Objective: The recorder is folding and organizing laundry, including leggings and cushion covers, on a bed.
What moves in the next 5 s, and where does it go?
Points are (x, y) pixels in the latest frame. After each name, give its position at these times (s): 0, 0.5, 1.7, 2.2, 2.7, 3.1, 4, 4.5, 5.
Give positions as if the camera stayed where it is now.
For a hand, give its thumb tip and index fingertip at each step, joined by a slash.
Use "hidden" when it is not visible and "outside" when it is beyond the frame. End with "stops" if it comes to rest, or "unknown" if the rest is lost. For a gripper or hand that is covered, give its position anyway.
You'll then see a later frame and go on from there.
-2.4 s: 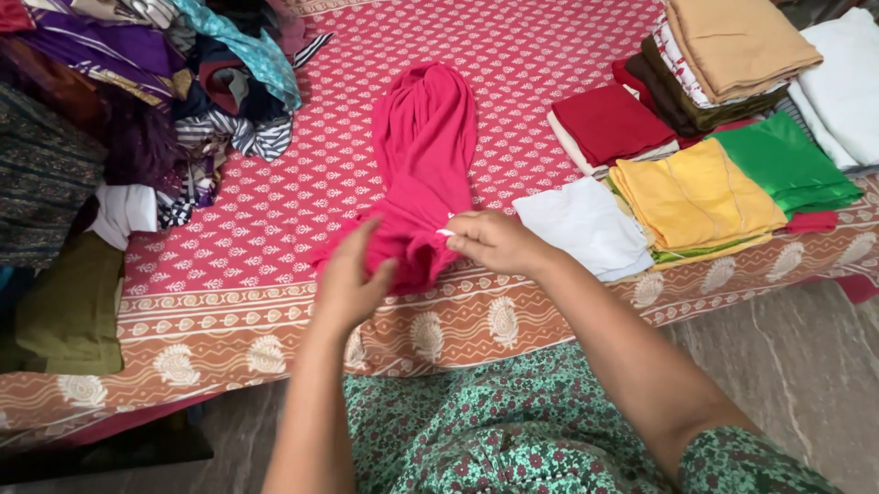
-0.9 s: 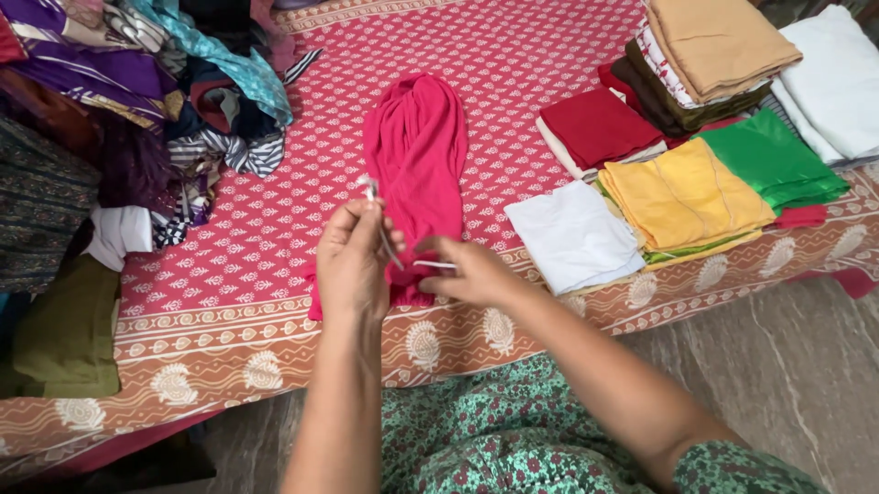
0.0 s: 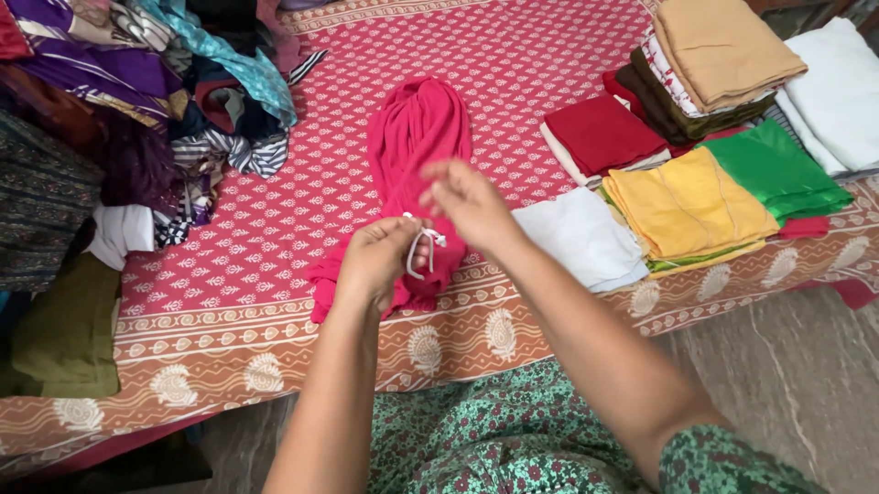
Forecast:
left hand: (417, 224)/(428, 229) (420, 231)/(419, 233) (449, 254)/(422, 227) (415, 240)/(418, 243) (352, 263)/(353, 267) (448, 300)/(447, 266) (426, 257)/(426, 258) (426, 232)/(434, 227) (432, 247)/(432, 237)
right hand: (435, 191)/(425, 174) (438, 251)/(432, 254) (458, 229)/(452, 237) (473, 222)/(472, 226) (498, 225)/(497, 231) (490, 236)/(486, 245) (490, 240)/(486, 243) (465, 233)/(459, 229) (453, 254)/(453, 246)

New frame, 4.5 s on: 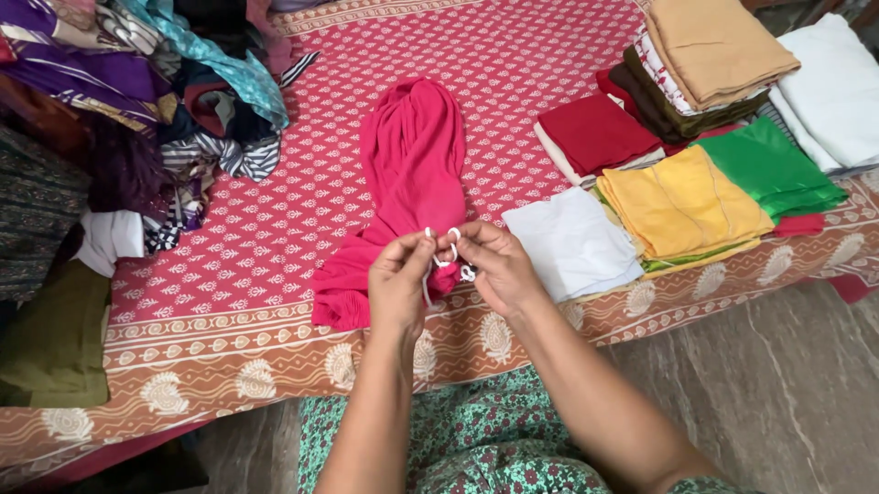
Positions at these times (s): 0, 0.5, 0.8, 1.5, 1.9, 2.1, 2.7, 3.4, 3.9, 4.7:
left hand: (424, 240)/(431, 235) (430, 255)/(430, 245) (437, 257)/(439, 246) (436, 249)/(438, 242) (432, 255)/(433, 246) (431, 252)/(434, 258) (443, 258)/(432, 236) (428, 255)/(422, 250) (397, 249)/(394, 249) (436, 267)/(419, 253)
right hand: (463, 241)/(457, 237) (452, 262)/(451, 254) (452, 254)/(453, 228) (455, 248)/(456, 239) (451, 251)/(450, 241) (451, 249)/(450, 239) (456, 244)/(454, 240) (449, 239)/(444, 238) (461, 235)/(462, 234) (467, 221)/(464, 219)

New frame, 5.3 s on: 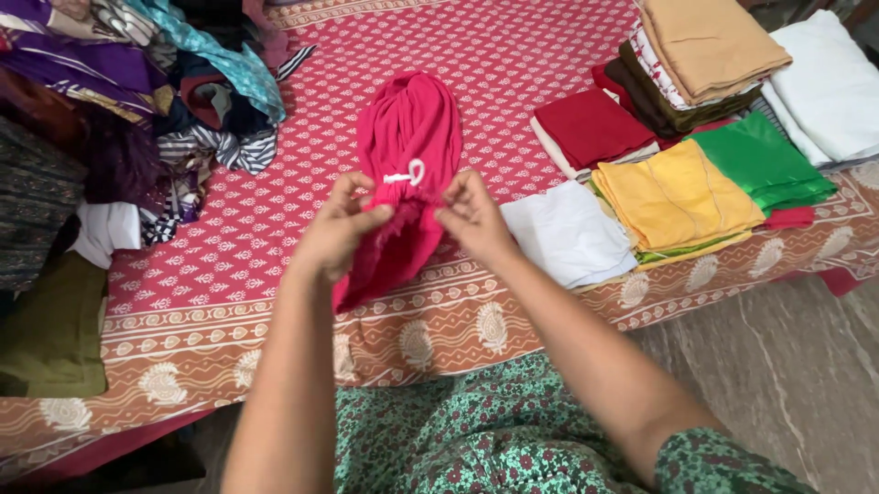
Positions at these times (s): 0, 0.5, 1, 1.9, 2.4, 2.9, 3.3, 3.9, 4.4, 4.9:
pink drawstring pants: (402, 189) (395, 189) (397, 186) (397, 159) (397, 146) (405, 192) (405, 193) (412, 169) (411, 163) (418, 157)
left hand: (390, 210)/(376, 191) (267, 202)/(282, 191) (262, 246)/(248, 201) unknown
right hand: (441, 216)/(448, 197) (499, 175)/(478, 155) (529, 184)/(518, 134) unknown

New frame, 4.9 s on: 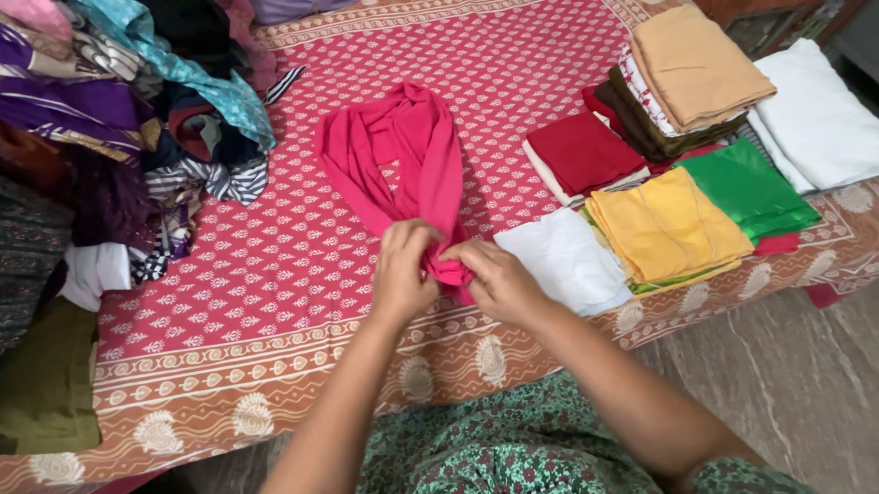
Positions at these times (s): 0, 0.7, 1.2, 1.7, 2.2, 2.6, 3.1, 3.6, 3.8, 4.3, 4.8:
pink drawstring pants: (415, 196) (480, 234) (511, 263) (422, 149) (430, 254) (473, 208) (427, 255) (432, 256) (434, 250) (512, 169) (520, 137)
left hand: (431, 266)/(431, 240) (443, 235)/(461, 231) (494, 251)/(501, 246) (214, 130)/(213, 140) (411, 326)/(413, 309) (392, 299)/(390, 293) (386, 257)/(386, 252) (428, 238)/(424, 225) (402, 240)/(397, 229) (386, 269)/(376, 264) (420, 282)/(405, 268)
right hand: (473, 276)/(446, 255) (681, 313)/(625, 320) (714, 327)/(685, 351) (671, 129)/(685, 102) (632, 167)/(636, 145) (705, 64)/(751, 31) (562, 191)/(546, 171) (449, 238)/(446, 226) (461, 213)/(456, 194) (528, 89)/(523, 65) (532, 22)/(542, 5)

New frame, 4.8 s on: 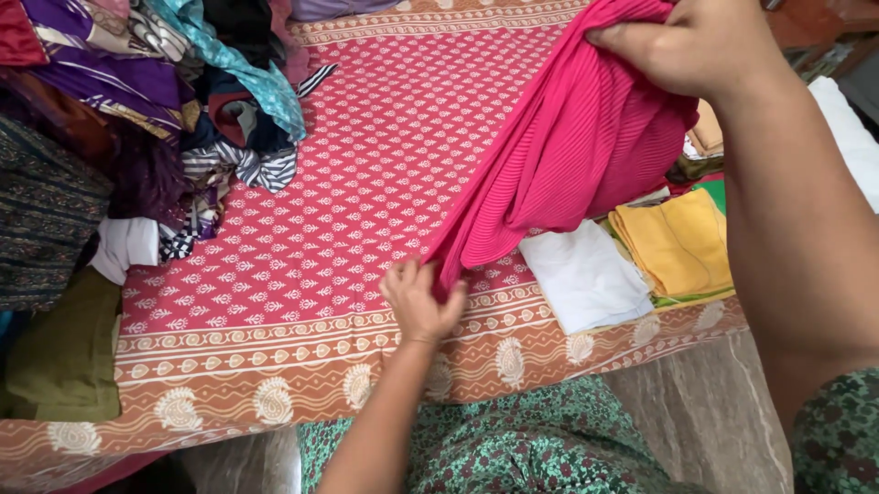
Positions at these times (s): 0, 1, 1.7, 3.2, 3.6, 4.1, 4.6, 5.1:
pink drawstring pants: (570, 144) (354, 185) (344, 270) (418, 291) (426, 280) (495, 261) (548, 244) (563, 240)
left hand: (451, 279)/(436, 264) (151, 241)/(145, 229) (183, 338)/(177, 349) (154, 357)/(114, 363) (167, 295)/(135, 277) (511, 164)/(518, 131) (509, 241)/(493, 228) (464, 278)/(427, 251)
right hand: (601, 36)/(610, 22) (531, 210)/(518, 200) (534, 245)/(534, 223) (693, 243)/(685, 228) (693, 221)/(682, 197) (664, 236)/(655, 224) (679, 211)/(666, 223) (706, 171)/(718, 153)

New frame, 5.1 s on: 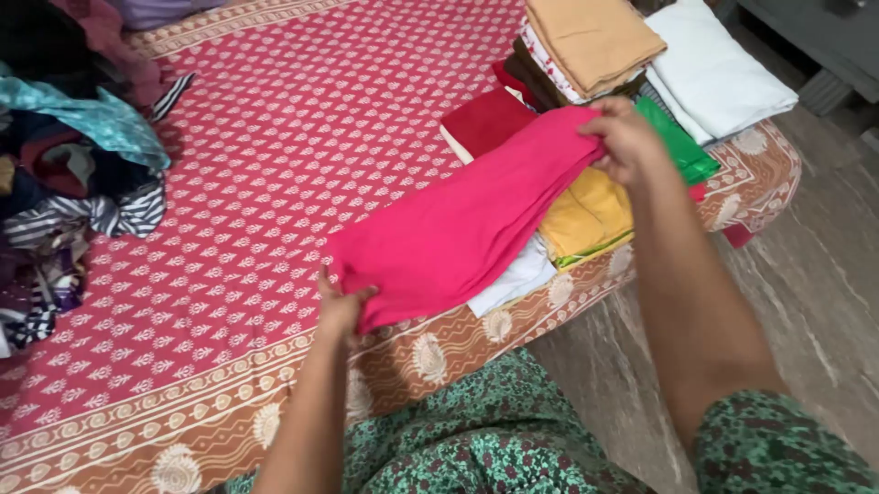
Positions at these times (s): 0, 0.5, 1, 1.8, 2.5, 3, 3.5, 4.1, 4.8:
pink drawstring pants: (460, 226) (341, 266) (269, 307) (309, 317) (309, 316) (289, 328) (268, 325) (260, 326) (349, 311)
left hand: (370, 288)/(329, 267) (123, 382)/(119, 326) outside/(5, 353) (195, 377)/(161, 389) (276, 348)/(244, 334) (356, 304)/(357, 297) (297, 312)/(281, 315) (274, 318)/(244, 328) (323, 295)/(314, 291)
right hand: (582, 127)/(593, 105) (548, 189)/(536, 152) (453, 161)/(453, 159) (404, 270)/(428, 243) (416, 277)/(443, 263) (375, 263)/(379, 254) (325, 301)/(338, 277) (335, 311)/(339, 303) (345, 287)/(351, 253)

